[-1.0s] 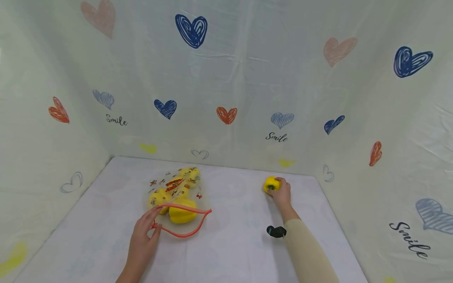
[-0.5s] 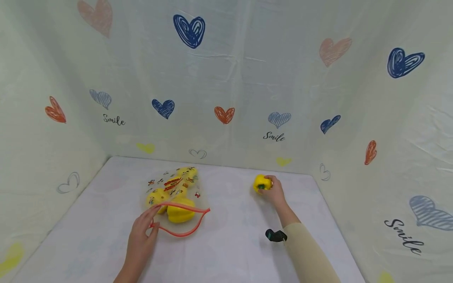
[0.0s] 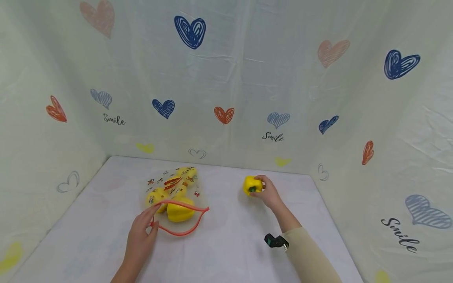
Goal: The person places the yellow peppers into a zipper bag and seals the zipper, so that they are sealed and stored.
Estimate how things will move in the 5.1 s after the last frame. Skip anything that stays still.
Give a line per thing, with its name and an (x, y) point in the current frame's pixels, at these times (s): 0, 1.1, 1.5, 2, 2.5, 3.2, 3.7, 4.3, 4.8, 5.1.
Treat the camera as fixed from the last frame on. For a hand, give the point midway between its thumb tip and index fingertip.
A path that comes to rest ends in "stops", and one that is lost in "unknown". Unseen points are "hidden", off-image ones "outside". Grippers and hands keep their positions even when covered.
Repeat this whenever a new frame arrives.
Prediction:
yellow bell pepper: (252, 186) (234, 207) (224, 216) (204, 226) (188, 226) (182, 221) (181, 220) (179, 217) (179, 214) (180, 212)
left hand: (155, 216) (156, 215) (158, 214) (159, 214) (161, 215) (163, 216) (164, 217) stops
right hand: (251, 188) (233, 210) (223, 220) (203, 230) (186, 229) (178, 224) (177, 223) (174, 220) (173, 216) (173, 214)

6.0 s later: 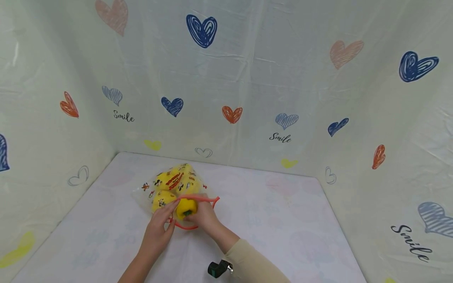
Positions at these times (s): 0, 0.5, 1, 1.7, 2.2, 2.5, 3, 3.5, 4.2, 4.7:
left hand: (174, 213) (172, 216) (167, 214) (162, 228) (156, 236) (152, 240) (149, 246) (148, 246) (148, 241) (148, 238)
right hand: (180, 209) (182, 214) (183, 223) (186, 224) (174, 230) (169, 235) (160, 241) (154, 245) (151, 240) (151, 237)

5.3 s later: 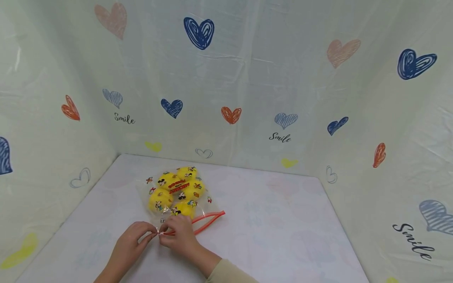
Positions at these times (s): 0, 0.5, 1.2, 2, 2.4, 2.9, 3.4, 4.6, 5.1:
left hand: (150, 237) (151, 237) (155, 232) (153, 228) (153, 227) (152, 227) (149, 227) stops
right hand: (155, 236) (161, 235) (165, 231) (183, 227) (189, 225) (196, 224) (202, 222) (215, 220) (218, 219)

